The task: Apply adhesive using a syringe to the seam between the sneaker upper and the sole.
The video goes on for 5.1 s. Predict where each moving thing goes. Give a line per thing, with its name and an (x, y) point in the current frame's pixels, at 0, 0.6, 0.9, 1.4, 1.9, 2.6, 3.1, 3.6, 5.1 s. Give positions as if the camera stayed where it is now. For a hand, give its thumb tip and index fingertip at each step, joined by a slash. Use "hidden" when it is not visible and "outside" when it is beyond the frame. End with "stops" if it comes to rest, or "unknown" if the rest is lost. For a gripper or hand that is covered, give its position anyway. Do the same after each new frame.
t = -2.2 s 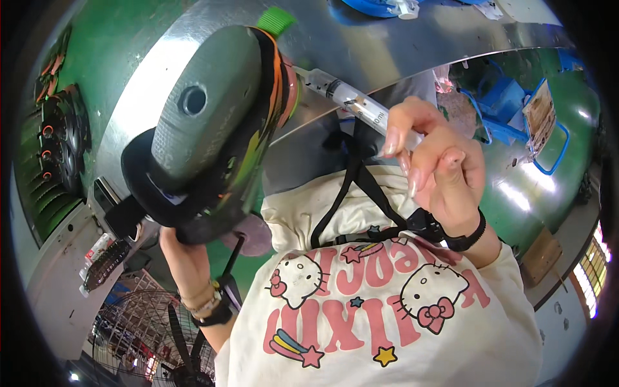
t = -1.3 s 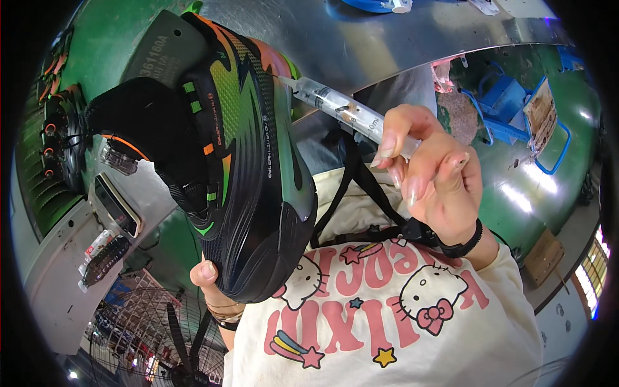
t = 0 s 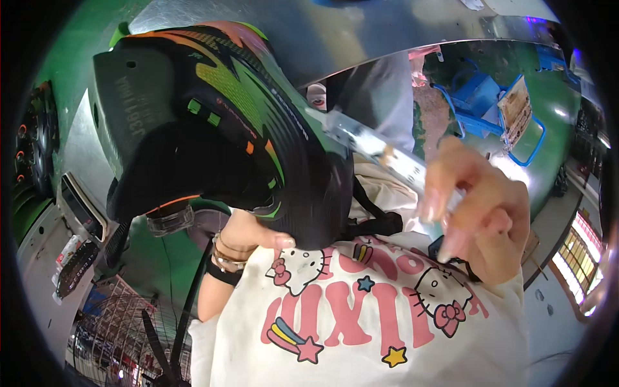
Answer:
black sneaker with green and orange pattern: (242, 131) (247, 127) (211, 137) (185, 166) (121, 119) (120, 64) (134, 46) (131, 41) (161, 138)
clear syringe with white tip: (385, 157) (432, 176) outside outside stops
syringe with yellow needle hub and blue writing: outside outside outside outside outside outside outside outside (334, 125)
left hand: (283, 238)/(294, 183) (300, 233)/(299, 167) (225, 252)/(239, 193) (64, 209)/(72, 176) unknown
right hand: (525, 233)/(453, 257) (525, 293)/(480, 299) (511, 37)/(491, 19) outside (404, 20)/(399, 1) (528, 23)/outside unknown

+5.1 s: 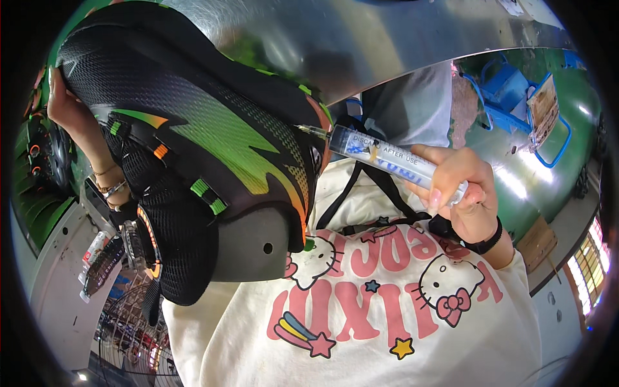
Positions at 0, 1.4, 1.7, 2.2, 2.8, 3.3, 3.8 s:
black sneaker with green and orange pattern: (193, 145) (165, 140) (236, 163) (245, 137) (242, 141) (265, 110) (201, 48)
syringe with yellow needle hub and blue writing: (389, 160) outside (498, 20) (454, 179) (451, 190) (504, 211) (469, 178)
right hand: (484, 198)/(424, 193) (514, 18)/outside (540, 51)/(498, 25) (550, 263)/(484, 211) (533, 274)/(486, 219) (509, 279)/(499, 286) (408, 299)/(432, 250)

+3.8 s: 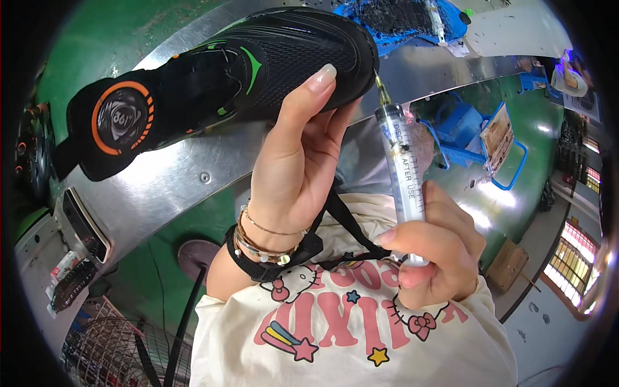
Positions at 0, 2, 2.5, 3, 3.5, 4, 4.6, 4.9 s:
black sneaker with green and orange pattern: (227, 82) (39, 135) stops
black sneaker with green and orange pattern: hidden hidden hidden outside (184, 197) (375, 99) (299, 27) (269, 29)
syringe with yellow needle hub and blue writing: (403, 169) (433, 62) (420, 79) (433, 46) (429, 48) (534, 156) (477, 89) (411, 81)
left hand: (320, 77)/(329, 64) (72, 66)/(79, 63) outside (130, 95)/(154, 86) (93, 214)/(77, 172) (407, 74)/outside outside outside
right hand: (378, 282)/(389, 233) (403, 78)/(410, 60) (400, 103)/(409, 81) (462, 64)/(432, 62) (463, 60)/(432, 59) (595, 259)/(561, 243) (569, 173)/(531, 175) (509, 136)/(471, 142)

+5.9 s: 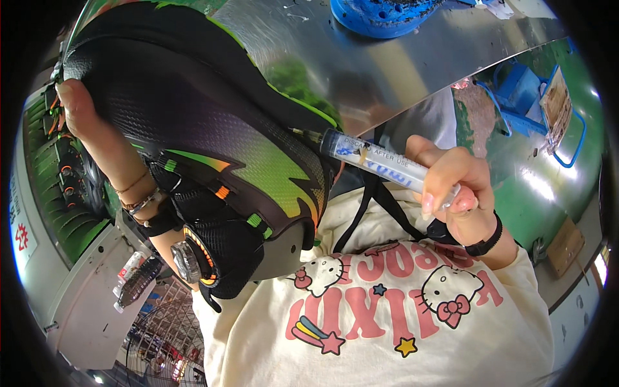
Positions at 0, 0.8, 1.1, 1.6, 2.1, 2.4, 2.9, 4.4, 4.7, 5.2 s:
black sneaker with green and orange pattern: (208, 145) (221, 143) (221, 149) (229, 164) (227, 182) (226, 192) hidden (205, 186) (224, 152) (283, 149)
syringe with yellow needle hub and blue writing: (379, 163) (396, 178) (399, 185) (491, 26) (389, 92) (298, 154) (319, 155) outside (444, 16) (468, 59)
left hand: (57, 91)/(113, 22) (68, 94)/(117, 47) (76, 109)/(120, 65) (114, 154)/(143, 128) (98, 181)/(117, 139) (94, 192)/(111, 143) unknown
right hand: (474, 207)/(420, 200) (469, 219)/(423, 209) (468, 228)/(423, 218) (548, 93)/(502, 56) (541, 189)/(457, 170) (324, 249)/(338, 224) (396, 245)/(363, 249) (295, 73)/outside (466, 57)/(444, 40) (517, 83)/(471, 71)

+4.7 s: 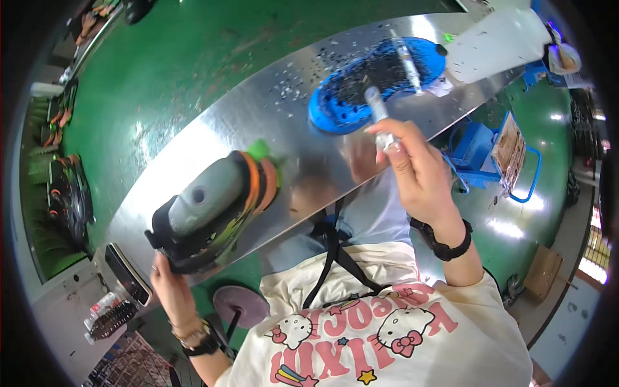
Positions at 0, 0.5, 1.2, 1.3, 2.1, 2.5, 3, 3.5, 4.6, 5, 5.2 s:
black sneaker with green and orange pattern: (215, 213) (263, 213) (277, 201) (277, 202) (292, 191) (282, 159) (271, 147) (225, 233) (236, 243) stops
clear syringe with white tip: (406, 60) (406, 60) (406, 60) (406, 60) (406, 60) (406, 60) (406, 60) (406, 60) (437, 117) (352, 231) (322, 243)
syringe with yellow needle hub and blue writing: (379, 116) (399, 147) (387, 224) (384, 223) (434, 237) (405, 213) (449, 182) (347, 98) (352, 114) stops
left hand: (161, 253)/(171, 246) (304, 285)/(298, 233) (349, 265)/(347, 227) (349, 266)/(348, 227) (348, 225)/(353, 188) (346, 162)/(357, 142) (338, 160)/(348, 142) (199, 297)/(194, 287) (146, 262)/(145, 232) (138, 260)/(144, 232) (136, 257)/(147, 236)
right hand: (392, 143)/(379, 133) (432, 151)/(401, 150) (462, 260)/(418, 251) (461, 258)/(417, 249) (488, 295)/(456, 288) (414, 297)/(411, 265) (434, 239)/(430, 211) (368, 137)/(363, 111) (473, 112)/(444, 109) (468, 243)/(394, 242) (430, 269)/(376, 271)

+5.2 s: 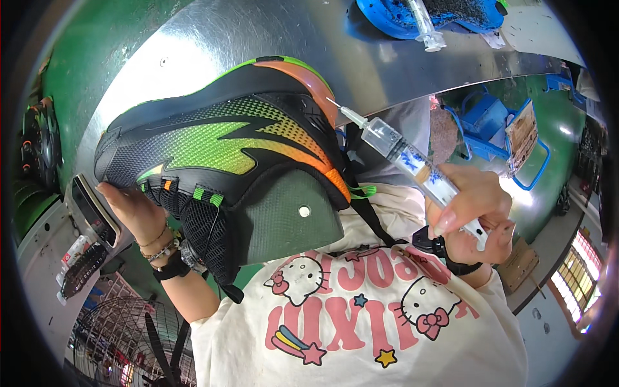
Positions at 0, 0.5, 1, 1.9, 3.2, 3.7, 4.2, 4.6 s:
black sneaker with green and orange pattern: (222, 160) (222, 162) (219, 143) (251, 136) (201, 144) (261, 142) (287, 129) (128, 61)
clear syringe with white tip: (414, 164) (396, 156) (405, 152) (402, 103) (368, 36) (422, 169) (448, 223) (524, 109)
left hand: (97, 188)/(114, 159) (96, 190)/(104, 166) (97, 171)/(109, 154) (233, 262)/(248, 190) (150, 248)/(197, 207) (265, 254)/(278, 188) (327, 231)/(329, 171) (119, 104)/(151, 71)
right hand: (521, 237)/(436, 224) (497, 220)/(430, 218) (485, 202)/(433, 210) (452, 113)/(400, 132) (435, 26)/(406, 41) (496, 165)/(441, 199) (502, 257)/(460, 257) (563, 155)/(522, 129)

